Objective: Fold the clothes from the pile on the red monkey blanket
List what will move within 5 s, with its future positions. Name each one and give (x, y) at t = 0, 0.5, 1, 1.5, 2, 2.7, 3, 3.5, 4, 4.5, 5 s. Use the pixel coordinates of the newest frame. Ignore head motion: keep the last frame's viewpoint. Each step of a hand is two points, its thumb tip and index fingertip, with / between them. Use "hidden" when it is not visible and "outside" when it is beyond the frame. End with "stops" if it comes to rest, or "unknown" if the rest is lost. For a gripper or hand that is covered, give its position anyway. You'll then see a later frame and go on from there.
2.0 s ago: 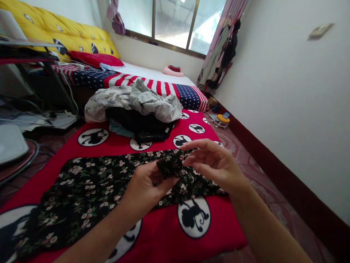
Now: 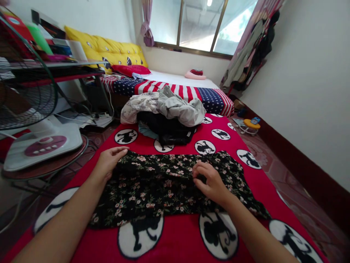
black floral garment: (164, 186) (168, 187) (166, 186) (175, 184) (172, 185) (192, 179) (217, 183) (217, 183) (211, 181) (224, 179) (227, 183)
right hand: (195, 180)/(193, 181) (213, 163)/(213, 162) (214, 163)/(215, 164) (171, 179)/(167, 174) (100, 198)/(122, 163) (197, 164)/(195, 157) (240, 168)/(238, 165) (235, 189)/(231, 184) (223, 163)/(221, 158) (186, 178)/(196, 170) (199, 173)/(196, 171)

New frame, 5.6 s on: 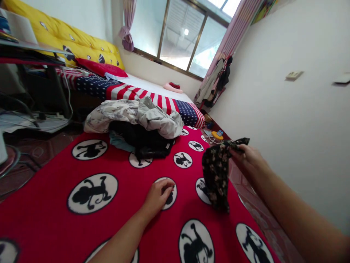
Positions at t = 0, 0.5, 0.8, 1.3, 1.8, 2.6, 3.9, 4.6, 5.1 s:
black floral garment: (211, 140) (213, 118) (199, 145) (202, 147) stops
white patterned garment: (110, 113) (110, 113) (110, 113) (110, 113) (110, 113) (110, 113) (122, 111) (115, 121) (115, 121)
left hand: (172, 188)/(176, 187) (171, 187)/(176, 188) (172, 187)/(176, 189) (171, 189)/(176, 190) (171, 188)/(176, 189) (169, 186)/(173, 186) (125, 113)/(125, 111) (133, 154)/(130, 137) (127, 157)/(129, 137)

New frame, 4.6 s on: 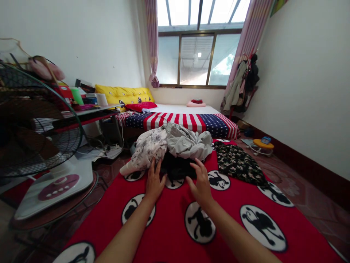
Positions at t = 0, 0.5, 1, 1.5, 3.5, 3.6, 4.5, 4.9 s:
pale green shirt: (188, 142) (189, 143) hidden hidden (218, 228) (217, 229) (243, 240) (224, 237)
left hand: (165, 174)/(161, 159) (161, 177)/(161, 159) (160, 172)/(156, 161) (155, 174)/(153, 168) (159, 192)/(163, 188) (163, 195)/(166, 190) (190, 231)/(189, 207) (192, 251)/(198, 217)
right hand: (189, 176)/(189, 164) (186, 155)/(191, 145) unknown

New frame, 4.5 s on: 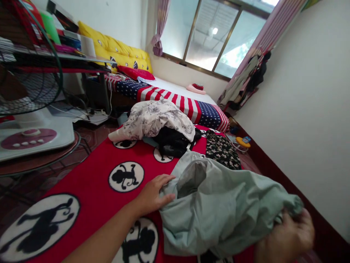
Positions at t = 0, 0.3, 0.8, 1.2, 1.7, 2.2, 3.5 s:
pale green shirt: (219, 206) (206, 203) (213, 216) (226, 191) (187, 209) (184, 208) (177, 185)
left hand: (175, 196)/(177, 178) (174, 211)/(183, 187) (176, 217)/(183, 185) (152, 164)/(153, 161) (125, 166)/(123, 160) outside/(203, 238) (158, 190)/(163, 184)
right hand: (282, 204)/(303, 200) (227, 190)/(228, 179) (214, 209)/(210, 192) (252, 183)/(256, 171) (232, 193)/(231, 185) (209, 201)/(214, 173) (209, 194)/(207, 185)

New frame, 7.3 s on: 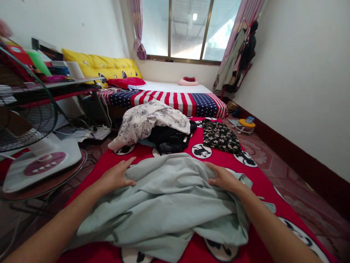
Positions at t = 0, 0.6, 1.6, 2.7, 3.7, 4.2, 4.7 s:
pale green shirt: (167, 201) (174, 185) (176, 175) (170, 195) (163, 208) (173, 202) (174, 199)
left hand: (134, 181)/(136, 160) (139, 156)/(141, 152) (135, 191)/(138, 179) (128, 182)/(126, 168) (114, 162)/(119, 156) (159, 169)/(159, 156) (157, 154)/(152, 145)
right hand: (210, 182)/(204, 171) (172, 233)/(168, 225) unknown

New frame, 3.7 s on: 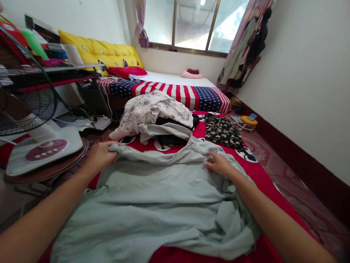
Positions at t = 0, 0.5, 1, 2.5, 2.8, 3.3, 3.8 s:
pale green shirt: (164, 197) (173, 192) (174, 190) (164, 190) (167, 193) (164, 188) (183, 169)
left hand: (117, 151)/(122, 146) (161, 160)/(161, 148) (158, 146)/(154, 137) (112, 157)/(112, 151) (138, 165)/(140, 156) (143, 170)/(145, 158) (110, 150)/(120, 147)
right hand: (206, 164)/(204, 157) (202, 149)/(207, 144) unknown

